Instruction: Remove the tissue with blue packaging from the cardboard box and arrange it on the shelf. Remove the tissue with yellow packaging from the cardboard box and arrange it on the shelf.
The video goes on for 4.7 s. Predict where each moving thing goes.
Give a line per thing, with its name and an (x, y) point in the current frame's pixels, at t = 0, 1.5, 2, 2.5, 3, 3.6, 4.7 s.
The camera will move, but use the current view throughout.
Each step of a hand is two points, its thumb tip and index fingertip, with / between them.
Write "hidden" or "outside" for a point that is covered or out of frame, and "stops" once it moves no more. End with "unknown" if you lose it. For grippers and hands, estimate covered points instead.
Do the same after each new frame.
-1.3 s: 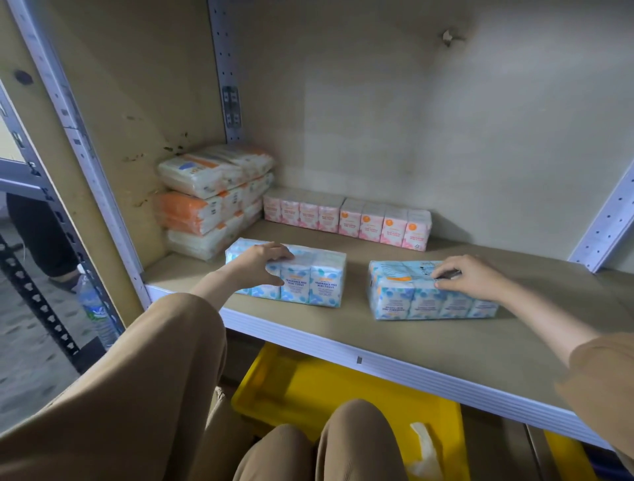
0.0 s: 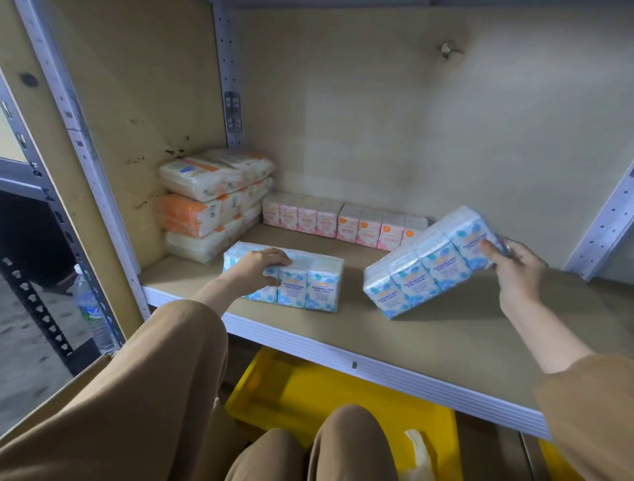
blue tissue multipack: (284, 277) (292, 247) (291, 234) (289, 225) stops
blue tissue multipack: (434, 262) (396, 258) (379, 243) (371, 240) stops
left hand: (278, 282)/(287, 259) (289, 250)/(294, 228) (287, 238)/(292, 222) (285, 223)/(291, 208) (154, 362)/(155, 352) outside outside
right hand: (479, 244)/(483, 235) (381, 295)/(381, 268) (370, 276)/(366, 253) (361, 238)/(363, 231) (203, 341)/(201, 332) (122, 461)/(121, 454) outside/(118, 459)

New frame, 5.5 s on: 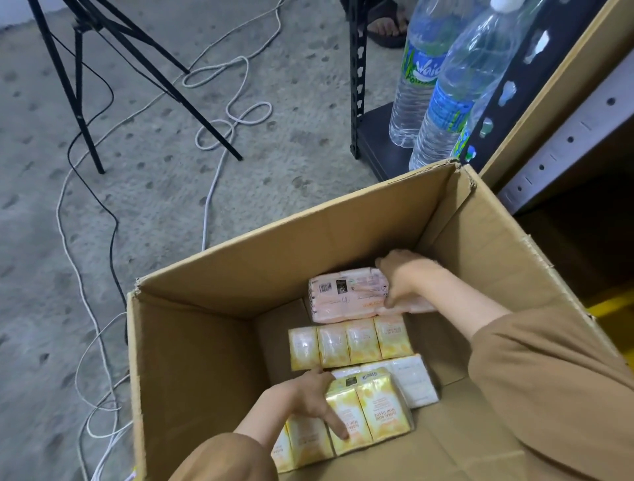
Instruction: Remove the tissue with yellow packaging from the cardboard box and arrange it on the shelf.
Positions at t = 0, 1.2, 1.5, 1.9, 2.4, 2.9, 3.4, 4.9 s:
yellow tissue multipack: (339, 420) (333, 432) (315, 452) hidden hidden hidden hidden hidden
pink tissue multipack: (371, 293) (390, 322) (484, 373) hidden hidden hidden hidden hidden
left hand: (350, 428)/(336, 369) (341, 453)/(330, 390) (330, 477)/(316, 374) outside/(456, 407) unknown
right hand: (385, 305)/(383, 274) (392, 336)/(407, 293) (475, 380)/(513, 312) unknown

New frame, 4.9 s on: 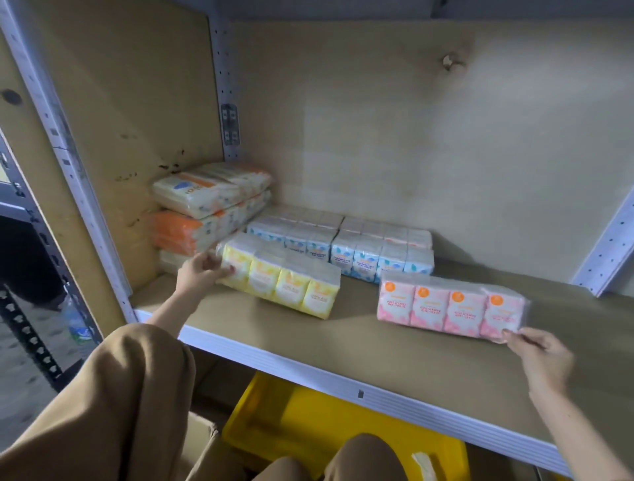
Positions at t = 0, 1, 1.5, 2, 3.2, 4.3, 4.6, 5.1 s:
yellow tissue multipack: (278, 275) (283, 262) (283, 254) (282, 246) (281, 245) (260, 273) stops
pink tissue multipack: (451, 307) (409, 303) (392, 296) (393, 304) (389, 302) (354, 271) stops
left hand: (234, 270)/(221, 267) (280, 276)/(287, 249) (278, 268)/(285, 241) (293, 238)/(289, 235) (301, 271)/(305, 250) outside/(100, 478) outside outside
right hand: (504, 334)/(518, 329) (397, 297)/(402, 274) (380, 316)/(385, 293) (385, 250)/(396, 253) (372, 280)/(369, 263) (143, 449)/(145, 432) outside/(118, 479) outside

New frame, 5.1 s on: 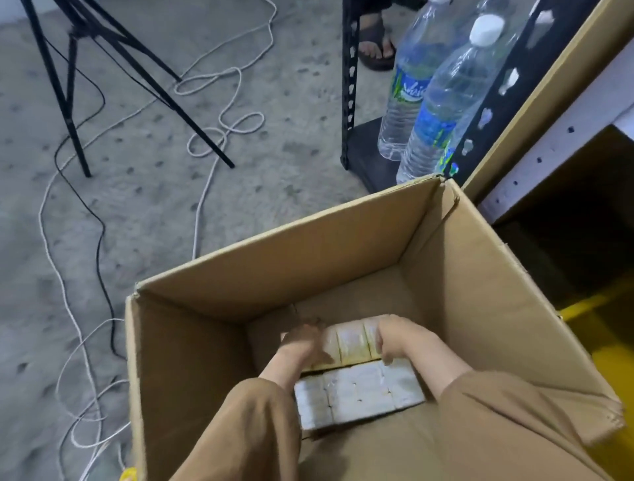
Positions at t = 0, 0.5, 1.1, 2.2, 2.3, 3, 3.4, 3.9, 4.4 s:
yellow tissue multipack: (339, 343) (321, 319) (320, 320) (297, 344) (301, 346) hidden hidden hidden hidden
yellow tissue multipack with white top: (359, 394) (358, 392) (390, 358) (416, 352) (437, 360) hidden hidden hidden hidden
left hand: (331, 357)/(327, 321) (312, 326)/(303, 300) (320, 344)/(304, 299) (300, 355)/(299, 315) (301, 357)/(303, 307) unknown
right hand: (386, 359)/(380, 343) (374, 375)/(365, 349) (408, 350)/(405, 332) (400, 356)/(392, 316) (412, 361)/(401, 310) unknown

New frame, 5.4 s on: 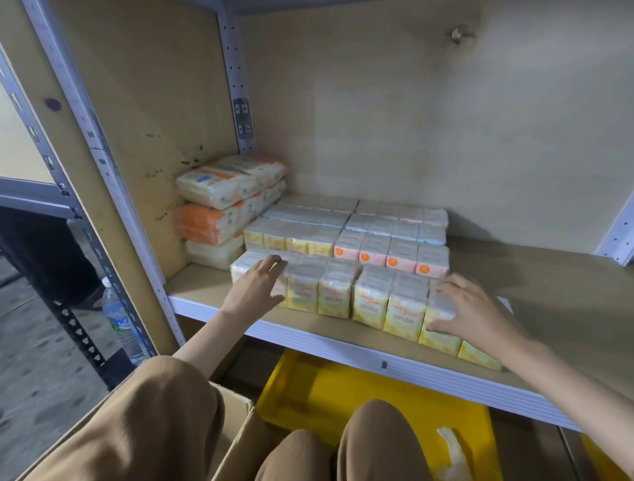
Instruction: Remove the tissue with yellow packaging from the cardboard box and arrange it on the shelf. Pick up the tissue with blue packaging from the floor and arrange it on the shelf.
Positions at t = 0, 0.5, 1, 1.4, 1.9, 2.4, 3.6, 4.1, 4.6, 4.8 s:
yellow tissue multipack: (293, 282) (288, 269) (282, 264) (278, 264) (277, 263) stops
yellow tissue multipack with white top: (430, 313) (409, 296) (397, 286) (391, 286) (388, 284) stops
left hand: (285, 289)/(286, 253) (275, 278)/(279, 248) (271, 273)/(274, 245) (268, 272)/(270, 244) (267, 273)/(269, 243) (277, 271)/(281, 254) outside outside outside outside
right hand: (420, 321)/(426, 280) (403, 303)/(403, 273) (393, 291)/(392, 266) (390, 290)/(388, 266) (387, 287)/(385, 262) (386, 285)/(390, 274) outside outside outside outside

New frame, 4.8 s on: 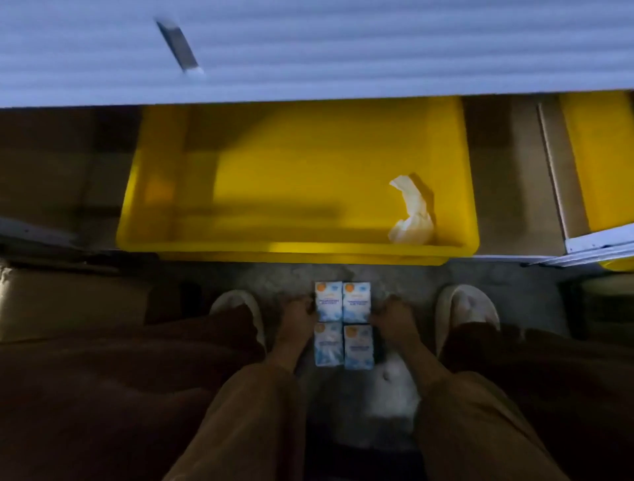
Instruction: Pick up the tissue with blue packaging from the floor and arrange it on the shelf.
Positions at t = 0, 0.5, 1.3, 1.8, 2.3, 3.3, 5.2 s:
small blue tissue packet: (329, 301) (331, 302) (380, 287) (531, 208) hidden outside hidden
small blue tissue packet: (357, 301) (359, 304) (430, 296) outside hidden hidden hidden
left hand: (316, 311)/(315, 312) (323, 310)/(317, 302) (373, 297)/(355, 280) (502, 214)/(451, 160) unknown
right hand: (367, 314)/(378, 312) (363, 318)/(368, 312) (432, 317)/(435, 303) (631, 289)/(628, 269) unknown

